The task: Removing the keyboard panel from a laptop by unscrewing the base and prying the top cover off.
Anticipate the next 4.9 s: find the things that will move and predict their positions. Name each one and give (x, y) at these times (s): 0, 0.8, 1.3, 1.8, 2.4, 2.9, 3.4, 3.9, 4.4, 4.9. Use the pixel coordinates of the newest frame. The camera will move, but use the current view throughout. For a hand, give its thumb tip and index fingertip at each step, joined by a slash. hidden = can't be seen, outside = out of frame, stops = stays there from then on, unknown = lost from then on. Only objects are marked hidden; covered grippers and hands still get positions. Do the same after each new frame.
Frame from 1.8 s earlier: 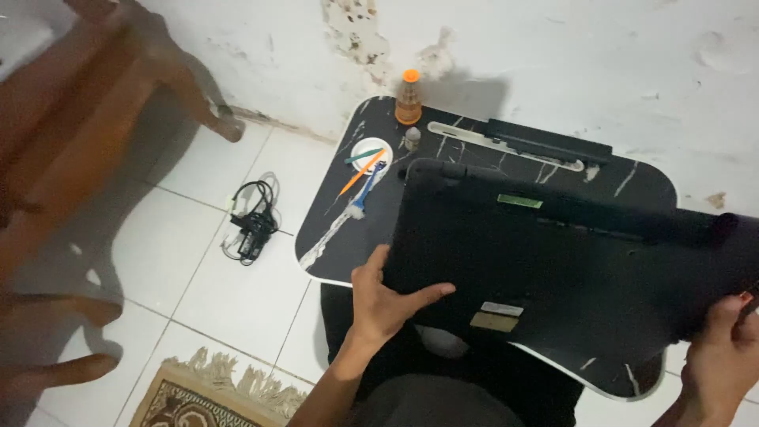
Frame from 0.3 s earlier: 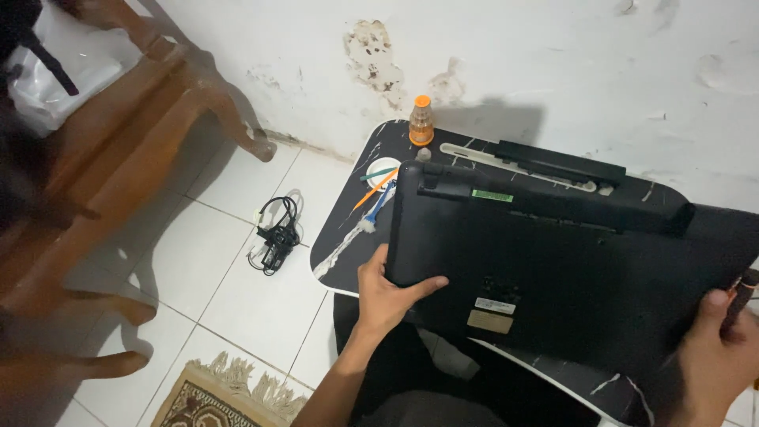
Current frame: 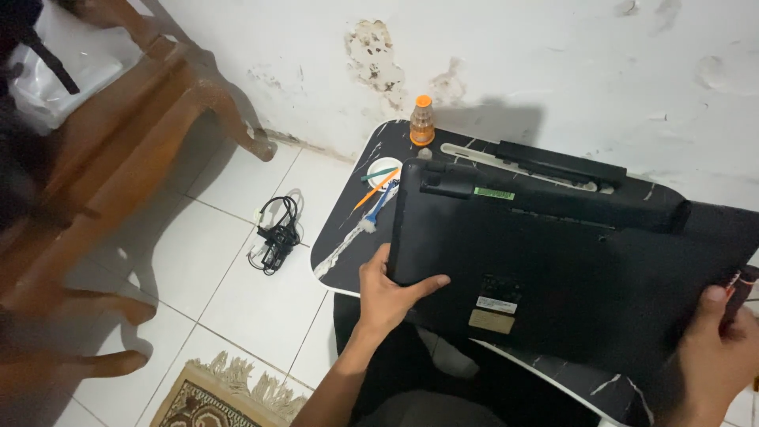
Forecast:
black Acer laptop: (551, 279) (542, 287) (537, 275) (544, 278) (543, 276) (535, 262) (534, 260) (532, 258) (539, 264) (540, 265)
black and orange screwdriver: (738, 299) (729, 331) (755, 363) (737, 341) (717, 271) (537, 144) (503, 144) (490, 147) (492, 159) (484, 142)
left hand: (444, 277)/(417, 248) (458, 273)/(437, 252) (440, 272)/(421, 237) (460, 268)/(446, 240) (464, 251)/(446, 235) (471, 248)/(445, 239) (472, 247)/(442, 234) (475, 262)/(440, 224) (475, 266)/(433, 233) (475, 286)/(432, 225)
right hand: (714, 289)/(701, 323) (708, 317)/(703, 360) (730, 337)/(748, 399) (713, 319)/(724, 372) (700, 268)/(713, 308) (510, 143)/(517, 147) (478, 147)/(485, 154) (467, 153)/(479, 157) (476, 169)/(470, 162) (476, 137)/(478, 125)

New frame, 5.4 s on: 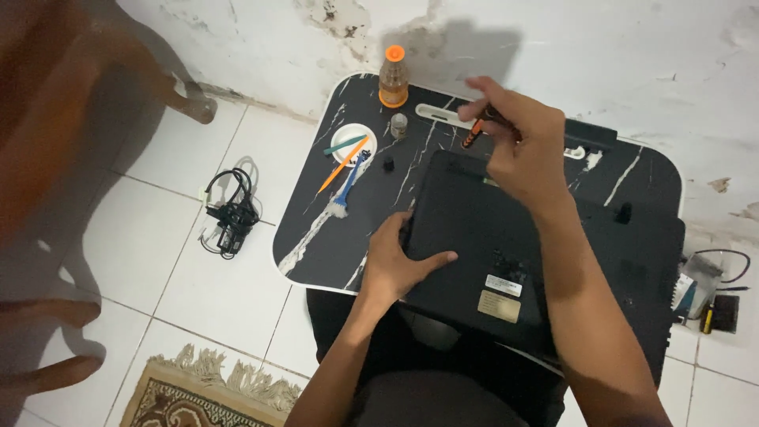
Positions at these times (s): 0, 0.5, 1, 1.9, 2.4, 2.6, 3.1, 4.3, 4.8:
black and orange screwdriver: (479, 126) (472, 123) (469, 124) (464, 125) (468, 122) (466, 121) (465, 117) stops
right hand: (499, 125)/(467, 84) (450, 119)/(453, 99) (490, 124)/(455, 96) (479, 120)/(452, 99) (485, 118)/(458, 90) (473, 113)/(455, 93) (445, 131)/(451, 98) (470, 110)/(461, 87) (481, 112)/(463, 84)

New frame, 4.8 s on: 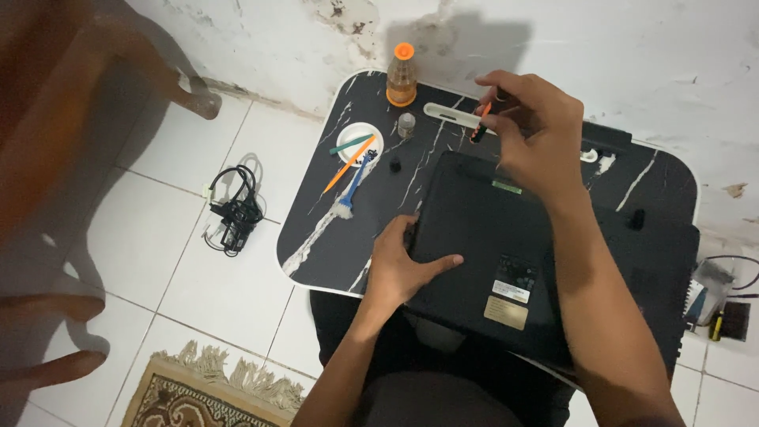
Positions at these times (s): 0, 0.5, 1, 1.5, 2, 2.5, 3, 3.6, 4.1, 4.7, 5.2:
black Acer laptop: (548, 266) (547, 265) (540, 268) (530, 267) (544, 269) (549, 277) (558, 274) (562, 279) (557, 281) (548, 280) (548, 275)
black and orange screwdriver: (484, 116) (492, 114) (414, 105) (411, 119) (747, 263) (729, 319) (713, 371) (711, 356) (721, 347) outside outside
left hand: (458, 257)/(426, 223) (458, 257)/(422, 220) (457, 258)/(417, 218) (450, 261)/(415, 224) (465, 255)/(421, 211) (473, 251)/(431, 227) (460, 267)/(412, 239) (452, 272)/(402, 240) (450, 274)/(403, 239) (431, 273)/(380, 239) (424, 263)/(380, 237)
right hand: (494, 112)/(478, 84) (500, 103)/(493, 76) (419, 104)/(421, 84) (417, 113)/(413, 99) outside (659, 293)/(677, 279) (688, 297)/(693, 285) (692, 305)/(713, 286) (696, 305)/(719, 284) (721, 336)/(733, 356) (714, 335)/(739, 315)

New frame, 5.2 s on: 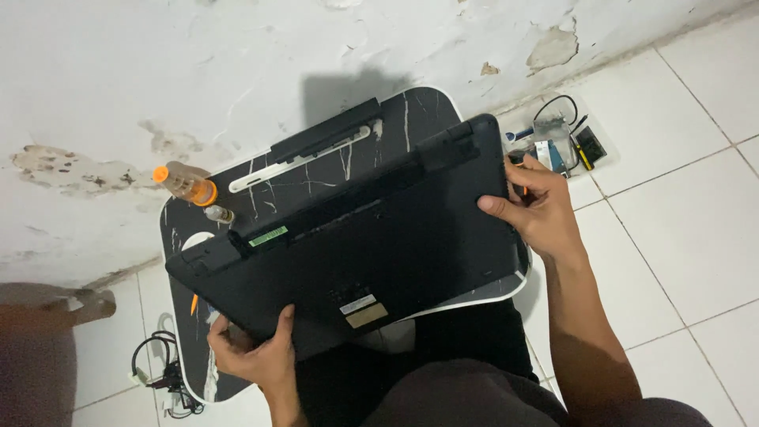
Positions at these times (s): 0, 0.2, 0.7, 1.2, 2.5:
black Acer laptop: (358, 247) (358, 247) (358, 238) (358, 234) (373, 233)
black and orange screwdriver: (521, 184) (521, 184) (517, 175) (503, 171) (494, 177)
left hand: (286, 306)/(231, 317) (287, 304)/(233, 314) (286, 295)/(233, 304) (284, 281)/(246, 287) (291, 262)/(266, 270)
right hand: (480, 199)/(482, 174) (481, 197)/(483, 164) (496, 175)/(482, 170) (486, 164)/(471, 162) (475, 159)/(471, 165)

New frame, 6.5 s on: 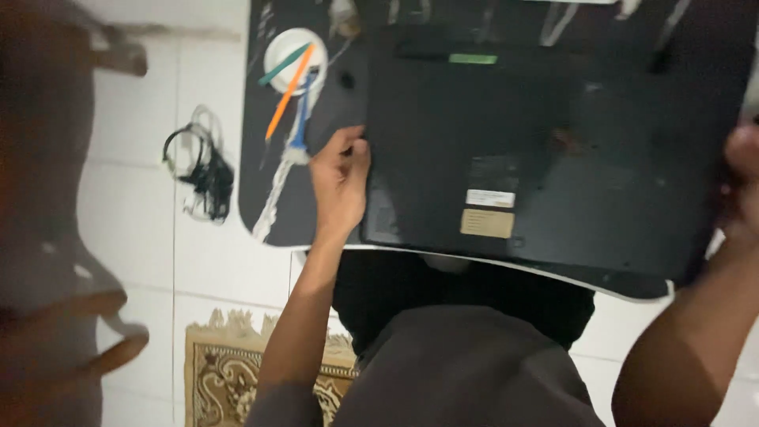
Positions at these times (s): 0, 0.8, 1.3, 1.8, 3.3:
black Acer laptop: (546, 148) (550, 153) (546, 150) (532, 160) (569, 190)
black and orange screwdriver: hidden outside outside (756, 134) (739, 238)
left hand: (362, 142)/(371, 134) (393, 142)/(386, 134) (395, 139)/(385, 136) (400, 144)/(386, 112) (396, 229)/(344, 183)
right hand: (729, 136)/(720, 140) (728, 124)/(721, 159) (717, 124)/(723, 145) (692, 130)/(703, 112) outside

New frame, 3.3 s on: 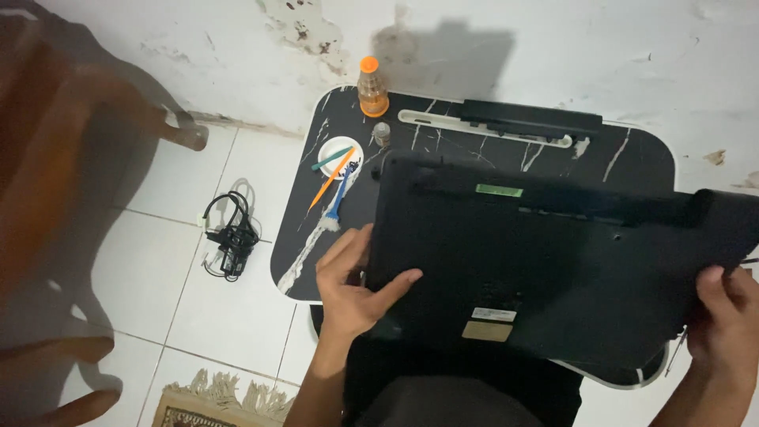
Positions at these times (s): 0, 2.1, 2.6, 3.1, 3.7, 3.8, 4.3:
black Acer laptop: (546, 263) (649, 306) (720, 311) outside (563, 281) (546, 280) (531, 291)
black and orange screwdriver: (688, 326) hidden outside outside (499, 303) (469, 307) (422, 315)
left hand: (417, 268)/(385, 228) (473, 261)/(467, 248) (529, 319)/(492, 287) (570, 263)/(579, 325) (544, 274)/(618, 291) (529, 270)/(596, 281) (455, 269)/(494, 257)
right hand: (708, 269)/(691, 256) outside outside outside (530, 378)/(451, 284) (508, 376)/(429, 292) (448, 337)/(394, 301)

